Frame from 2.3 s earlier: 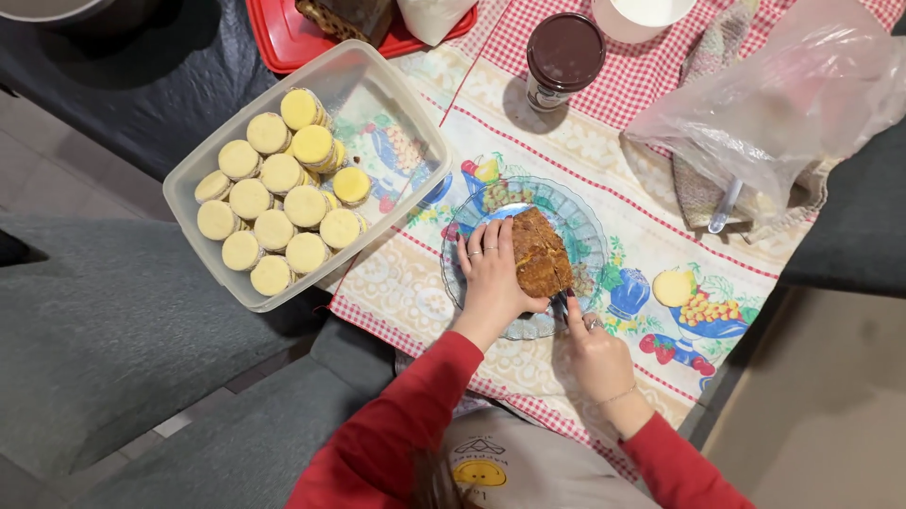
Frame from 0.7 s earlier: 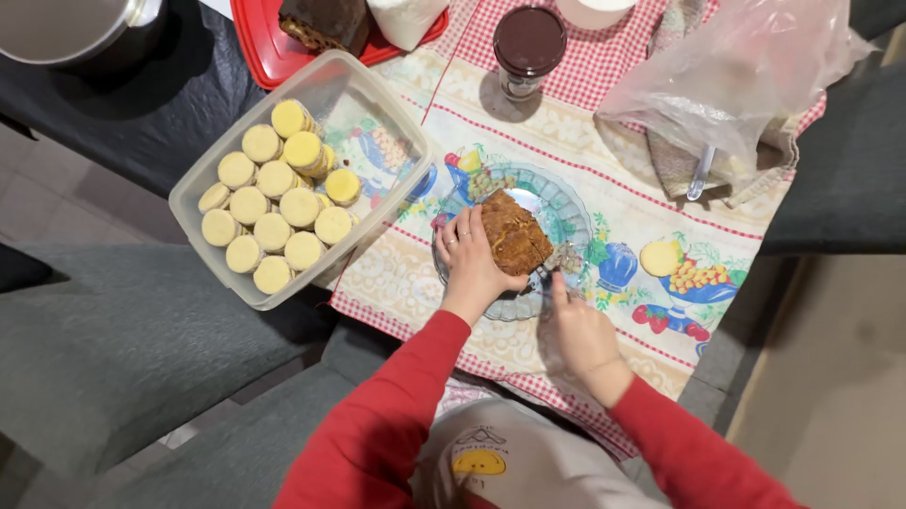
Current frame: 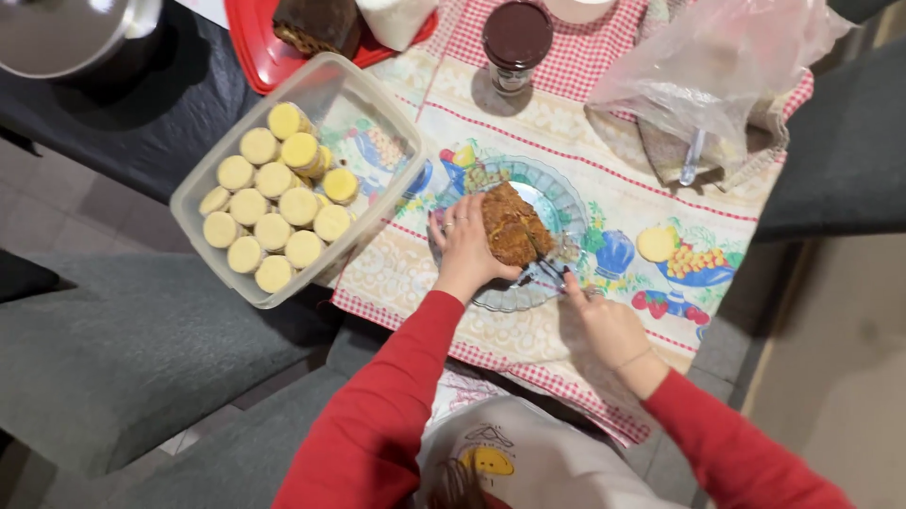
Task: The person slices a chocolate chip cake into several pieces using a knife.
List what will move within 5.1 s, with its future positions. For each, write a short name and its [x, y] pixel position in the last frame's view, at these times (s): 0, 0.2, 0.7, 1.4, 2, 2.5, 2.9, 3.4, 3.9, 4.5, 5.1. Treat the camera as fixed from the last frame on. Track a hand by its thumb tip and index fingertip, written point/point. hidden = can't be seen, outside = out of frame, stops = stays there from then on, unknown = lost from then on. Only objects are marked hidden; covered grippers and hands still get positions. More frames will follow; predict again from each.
black-handled knife: [546, 269] [552, 245] [521, 212] [490, 178] [527, 226] [540, 248] [525, 224] [549, 243] [581, 243] [658, 231] [537, 259]
golden-brown chocolate chip loaf cake: [512, 226] [514, 219] [503, 210] [477, 198] [485, 196] [486, 197] [488, 191] [476, 196] [470, 188] stops
chocolate chip cake piece: hidden hidden hidden hidden hidden hidden hidden [539, 218] [557, 225] [567, 193] [487, 274]
left hand: [518, 270]/[480, 192] [518, 269]/[480, 191] [520, 265]/[479, 190] [515, 266]/[476, 188] [515, 268]/[476, 192] [511, 266]/[472, 190] [513, 261]/[470, 188] [503, 254]/[464, 179] [520, 255]/[530, 195] [553, 207]/[531, 208] [475, 284]/[475, 292]
right hand: [584, 309]/[567, 267] [600, 291]/[577, 256] [554, 276]/[543, 236] [537, 233]/[518, 194] [559, 266]/[541, 231] [553, 276]/[565, 287] [540, 254]/[549, 253] [581, 274]/[591, 270] [625, 279]/[637, 280] [679, 278]/[672, 268] [559, 270]/[574, 266]

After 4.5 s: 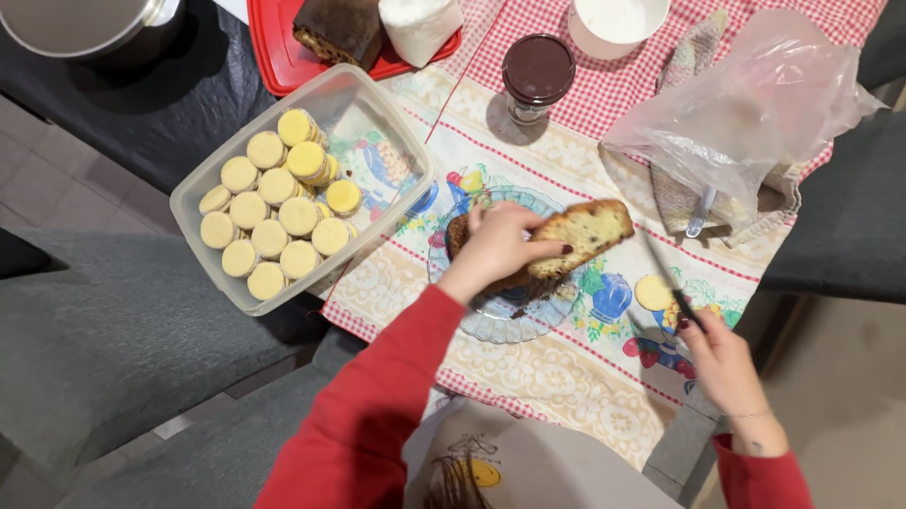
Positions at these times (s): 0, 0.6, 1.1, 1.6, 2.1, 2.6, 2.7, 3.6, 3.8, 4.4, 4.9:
black-handled knife: [668, 280] [542, 294] [572, 328] [524, 315] [521, 323] [535, 340] [542, 347] [541, 305] [547, 310] [544, 268] [366, 65]
chocolate chip cake piece: [580, 236] [490, 307] [494, 296] [504, 299] [490, 303] [494, 304] [491, 300] [460, 313] [422, 289] [378, 132] [353, 126]
chocolate chip cake piece: hidden hidden hidden hidden [510, 291] [510, 291] [510, 291] [509, 308] [517, 312] [481, 272] [375, 130]
left hand: [564, 250]/[542, 247] [477, 317]/[476, 324] [490, 313]/[462, 282] [502, 327]/[477, 290] [500, 323]/[476, 290] [503, 323]/[476, 290] [501, 320]/[473, 288] [461, 335]/[420, 299] [426, 312]/[377, 287] [380, 152]/[350, 119] [313, 161]/[286, 137]
right hand: [684, 331]/[678, 319] [564, 309]/[579, 307] [606, 377]/[617, 382] [550, 368]/[561, 375] [540, 369]/[549, 367] [556, 377]/[565, 376] [567, 390]/[577, 387] [514, 336]/[533, 296] [523, 336]/[534, 291] [491, 303]/[516, 269] [377, 157]/[387, 102]

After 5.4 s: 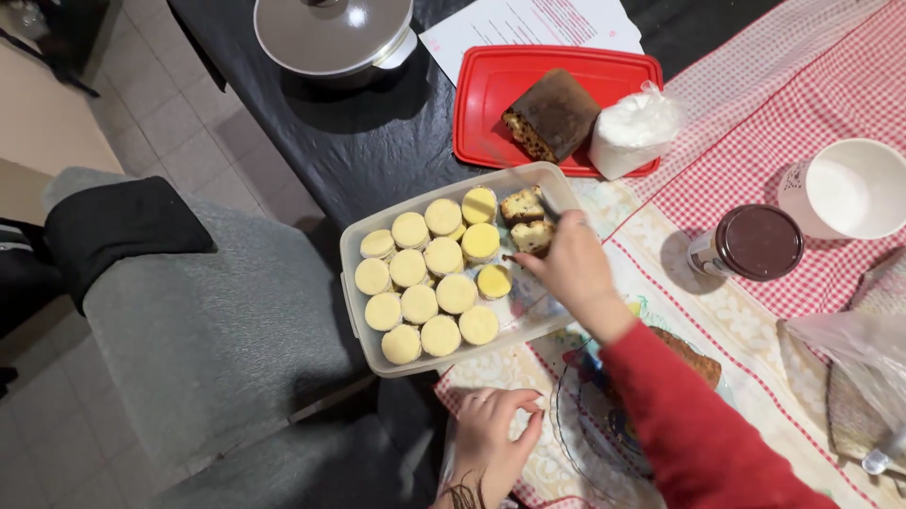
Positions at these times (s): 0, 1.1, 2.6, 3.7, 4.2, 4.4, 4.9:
black-handled knife: [549, 209] [692, 414] [680, 395] [689, 460] [678, 440] [689, 470] [675, 445]
golden-brown chocolate chip loaf cake: [677, 362] [676, 409] [670, 402] [667, 399] [664, 386] stops
left hand: [535, 419]/[533, 401] [676, 462]/[643, 364] [664, 457]/[640, 355] [658, 452]/[638, 355] [655, 443]/[634, 348] stops
right hand: [524, 255]/[566, 230] [713, 479]/[724, 486] [682, 461]/[708, 455] [703, 503]/[713, 504] [689, 484]/[696, 480] outside [689, 492]/[699, 483]

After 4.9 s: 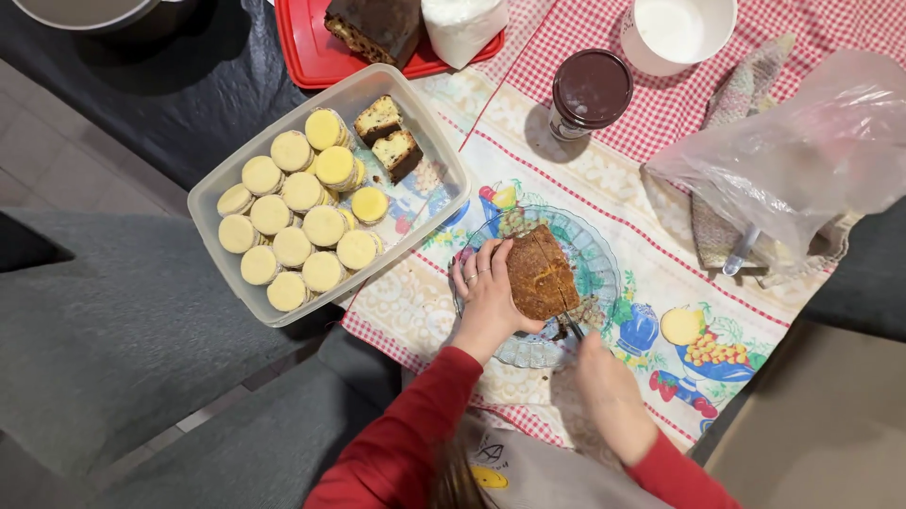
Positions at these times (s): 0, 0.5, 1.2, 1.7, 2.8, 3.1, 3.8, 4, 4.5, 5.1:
black-handled knife: [572, 322] [565, 318] [554, 316] [576, 317] [542, 278] [542, 280] [544, 289] [544, 287] [548, 296] [560, 321]
golden-brown chocolate chip loaf cake: [539, 273] [541, 276] [543, 279] [540, 295] [524, 292] [525, 290] [530, 300] [532, 298] [532, 303] [521, 287]
left hand: [541, 324]/[506, 240] [535, 326]/[502, 238] [537, 325]/[497, 237] [530, 333]/[501, 242] [532, 332]/[495, 244] [529, 329]/[493, 243] [525, 334]/[489, 245] [527, 332]/[490, 245] [525, 341]/[499, 248] [515, 314]/[491, 223]
right hand: [588, 358]/[596, 348] [588, 349]/[585, 335] [577, 344]/[579, 339] [592, 349]/[605, 355] [565, 319]/[554, 295] [560, 316]/[551, 291] [580, 350]/[567, 322] [572, 343]/[559, 315] [570, 337]/[556, 303] [600, 365]/[589, 335]

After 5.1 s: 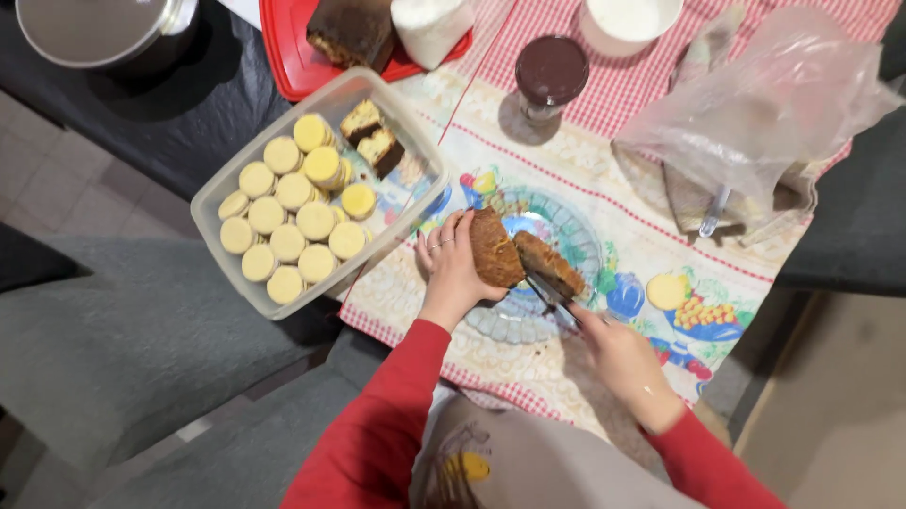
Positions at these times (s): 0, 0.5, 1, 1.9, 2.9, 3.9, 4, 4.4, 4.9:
black-handled knife: [549, 296] [634, 284] [637, 293] [641, 285] [545, 302] [545, 305] [549, 308] [552, 312] [559, 312]
chocolate chip cake piece: [549, 266] [556, 261] [553, 260] [559, 323] [527, 289] [519, 288] [520, 291] [507, 291] [405, 248]
left hand: [506, 292]/[474, 207] [536, 288]/[549, 239] [536, 261]/[546, 249] [537, 342]/[549, 286] [531, 312]/[507, 268] [527, 310]/[508, 269] [529, 311]/[509, 270] [522, 309]/[499, 271] [421, 268]/[389, 224]
right hand: [590, 333]/[577, 305] [653, 326]/[648, 300] [661, 334]/[655, 309] [668, 327]/[662, 303] [580, 361]/[569, 324] [578, 379]/[569, 328] [585, 394]/[576, 341] [600, 387]/[587, 338] [562, 327]/[567, 279]

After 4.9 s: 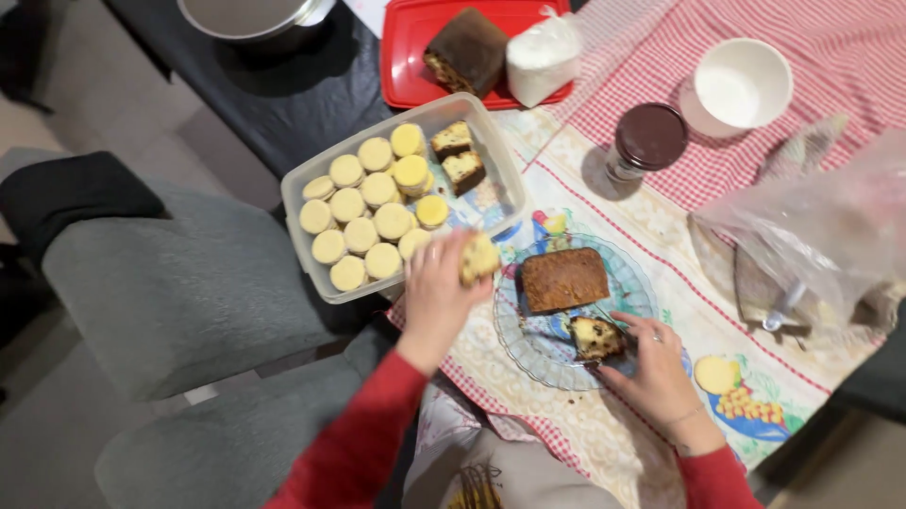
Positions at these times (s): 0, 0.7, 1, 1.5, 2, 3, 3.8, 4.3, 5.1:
black-handled knife: [606, 356] [640, 207] [448, 146] [468, 144] [612, 312] [596, 304] [587, 279] [592, 283] [596, 316]
golden-brown chocolate chip loaf cake: [563, 279] [563, 279] [563, 279] [563, 279] [566, 284] [585, 296] [588, 287] stops
chocolate chip cake piece: [477, 259] [435, 142] [449, 129] stops
chocolate chip cake piece: [596, 338] [579, 236] [459, 178] [463, 156] stops
left hand: [489, 281]/[472, 233] [438, 155]/[427, 112] [383, 180]/[373, 157] [506, 296]/[503, 269] [563, 322]/[543, 259] [595, 344]/[558, 264] [578, 338]/[562, 255] [572, 339]/[562, 254] [579, 338]/[560, 250]
right hand: [604, 372]/[621, 327] [585, 264]/[589, 210] [481, 198]/[476, 153] [492, 183]/[484, 141] [626, 362]/[627, 350] [610, 358]/[620, 366] [612, 339]/[615, 332] [612, 339]/[612, 334] [616, 354]/[615, 345]

